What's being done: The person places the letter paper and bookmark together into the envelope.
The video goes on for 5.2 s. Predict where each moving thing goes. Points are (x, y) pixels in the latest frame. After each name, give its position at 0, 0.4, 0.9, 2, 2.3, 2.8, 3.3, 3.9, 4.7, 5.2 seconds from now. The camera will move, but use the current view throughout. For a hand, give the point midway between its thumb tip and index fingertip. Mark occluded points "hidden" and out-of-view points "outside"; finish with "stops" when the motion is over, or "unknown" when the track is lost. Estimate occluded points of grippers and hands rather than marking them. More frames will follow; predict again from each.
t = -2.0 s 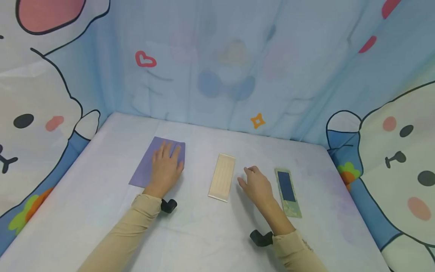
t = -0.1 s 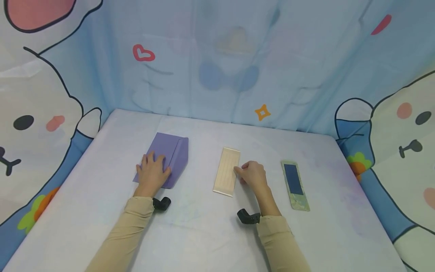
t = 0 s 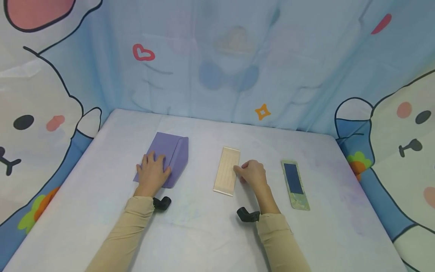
cream folded letter paper: (227, 172) (227, 172) (226, 172) (227, 169) (228, 169) (226, 168) (221, 168) (219, 168) (212, 166) (207, 163)
right hand: (250, 168) (247, 168) (244, 170) (247, 166) (248, 166) (246, 164) (243, 163) (240, 162) (234, 160) (229, 158)

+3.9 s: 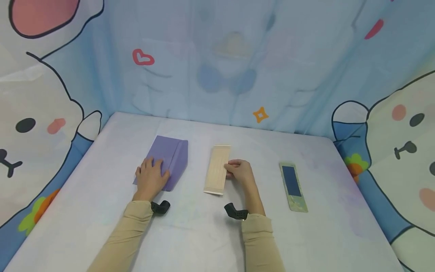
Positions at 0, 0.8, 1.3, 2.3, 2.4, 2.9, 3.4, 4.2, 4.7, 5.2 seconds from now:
cream folded letter paper: (217, 170) (210, 168) (205, 165) (192, 168) (191, 169) (190, 171) stops
right hand: (238, 164) (232, 162) (227, 160) (215, 163) (214, 163) (212, 165) (212, 166) (196, 177) stops

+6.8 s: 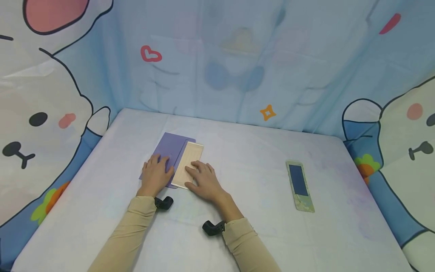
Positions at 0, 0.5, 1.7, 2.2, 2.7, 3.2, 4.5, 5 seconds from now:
right hand: (199, 174) (199, 175) (198, 177) (197, 176) (197, 174) (197, 172) (194, 175) (198, 160)

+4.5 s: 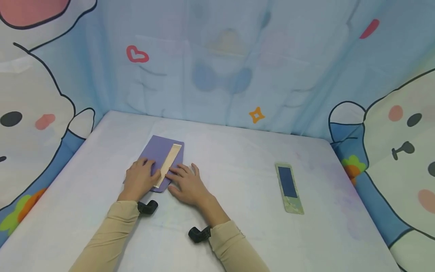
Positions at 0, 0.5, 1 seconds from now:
right hand: (182, 178) (186, 162) (180, 167)

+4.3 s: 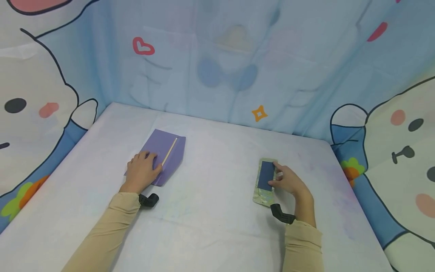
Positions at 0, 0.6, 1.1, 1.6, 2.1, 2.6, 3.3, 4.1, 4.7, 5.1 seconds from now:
green and blue bookmark: (266, 181) (261, 180) (256, 179) (252, 179) (245, 177) (237, 175) (227, 171) (206, 160) (189, 159) (183, 163)
right hand: (281, 170) (278, 169) (273, 168) (269, 167) (263, 165) (255, 164) (246, 160) (226, 150) (210, 148) (205, 150)

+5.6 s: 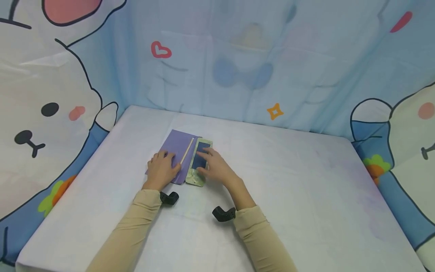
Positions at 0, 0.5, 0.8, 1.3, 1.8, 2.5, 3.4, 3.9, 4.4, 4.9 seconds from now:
green and blue bookmark: (199, 162) (196, 163) (195, 162) (193, 161) (190, 161) (189, 162) (190, 157) stops
right hand: (210, 159) (204, 166) (202, 166) (202, 167) (204, 161) (211, 156) (208, 157) (205, 156) stops

